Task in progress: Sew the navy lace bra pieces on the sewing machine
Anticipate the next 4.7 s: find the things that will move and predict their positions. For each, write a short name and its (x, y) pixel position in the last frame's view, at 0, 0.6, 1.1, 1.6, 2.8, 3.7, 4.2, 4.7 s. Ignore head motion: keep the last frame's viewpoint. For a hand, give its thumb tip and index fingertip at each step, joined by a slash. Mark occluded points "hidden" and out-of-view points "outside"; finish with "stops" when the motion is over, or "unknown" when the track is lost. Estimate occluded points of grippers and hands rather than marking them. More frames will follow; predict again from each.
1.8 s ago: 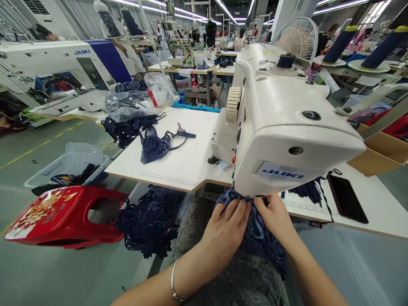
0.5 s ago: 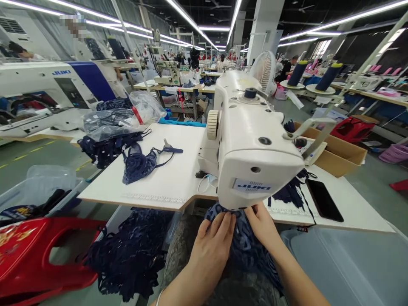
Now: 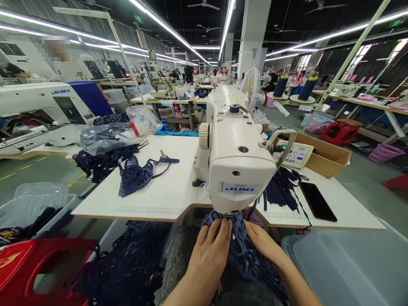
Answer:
navy lace bra: (241, 245) (267, 299) (235, 253) (240, 259) (236, 255) (239, 250) (248, 253) (248, 255)
navy bra strap: hidden hidden (266, 194) (256, 219) (241, 213) (236, 219) hidden hidden
left hand: (226, 238)/(230, 222) (261, 270)/(255, 280) (230, 227)/(229, 229) (241, 238)/(236, 228) (235, 245)/(237, 233) (233, 243)/(238, 231) (237, 235)/(234, 222) (238, 235)/(234, 221)
right hand: (241, 223)/(243, 235) (258, 266)/(252, 268) (267, 192)/(267, 193) (253, 215)/(252, 215) (238, 214)/(239, 214) (238, 211)/(237, 211) (232, 203)/(226, 200) (231, 201)/(226, 197)

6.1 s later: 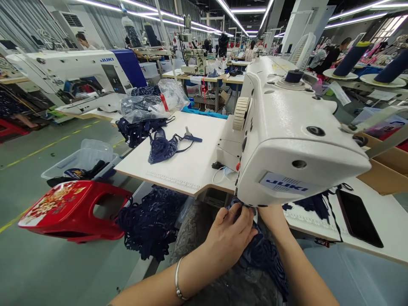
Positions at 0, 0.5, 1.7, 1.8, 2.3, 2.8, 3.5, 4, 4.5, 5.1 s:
navy lace bra: (263, 250) (261, 251) (257, 265) (249, 249) (256, 241) (258, 243) (262, 240) (266, 238) (247, 237) (257, 249)
left hand: (253, 227)/(253, 211) (253, 228)/(252, 211) (247, 245)/(239, 254) (237, 227)/(230, 236) (244, 229)/(254, 217) (246, 226)/(253, 213) (251, 226)/(250, 211) (279, 273)/(254, 213) (210, 219)/(222, 203) (235, 225)/(248, 217)
right hand: (252, 194)/(244, 190) (251, 197)/(245, 196) (257, 242)/(250, 242) (252, 226)/(245, 225) (258, 207)/(259, 210) (258, 204)/(259, 202) (280, 226)/(280, 226) (308, 233)/(304, 230) (280, 223)/(286, 238) (261, 211)/(259, 210)

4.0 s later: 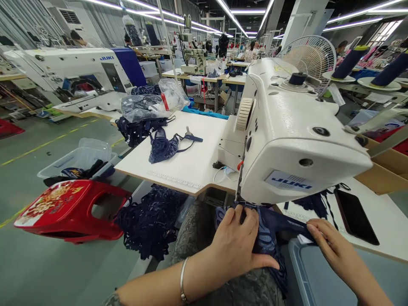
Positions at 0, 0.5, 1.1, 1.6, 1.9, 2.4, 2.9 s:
navy lace bra: (268, 236) (250, 235) (259, 247) stops
left hand: (281, 269)/(256, 212) (213, 217)/(224, 201) (237, 224)/(250, 216) stops
right hand: (308, 231)/(304, 228) (282, 221)/(287, 236) (263, 210)/(261, 209) (259, 206)/(255, 211) (259, 205)/(254, 212) (259, 204)/(258, 217) (258, 205)/(255, 214)

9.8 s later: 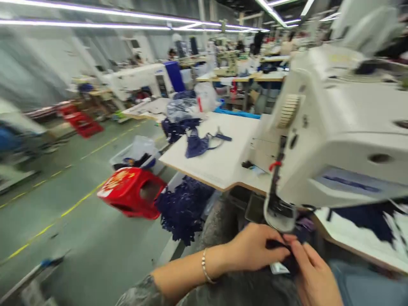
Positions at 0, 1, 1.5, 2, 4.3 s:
navy lace bra: (286, 258) (309, 254) (304, 252) (303, 245) (288, 247)
navy bra strap: hidden (330, 265) (324, 253) (300, 213) hidden
left hand: (292, 257)/(294, 255) (292, 249)/(297, 241) (293, 246)/(291, 247) (282, 231)/(295, 223) (292, 234)/(290, 216)

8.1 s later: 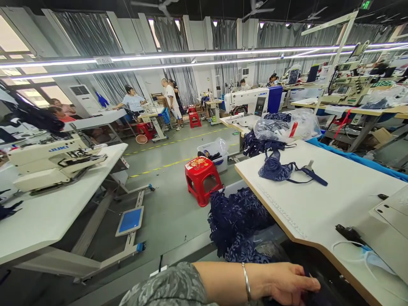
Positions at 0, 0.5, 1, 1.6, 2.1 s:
navy lace bra: (314, 287) outside outside outside outside

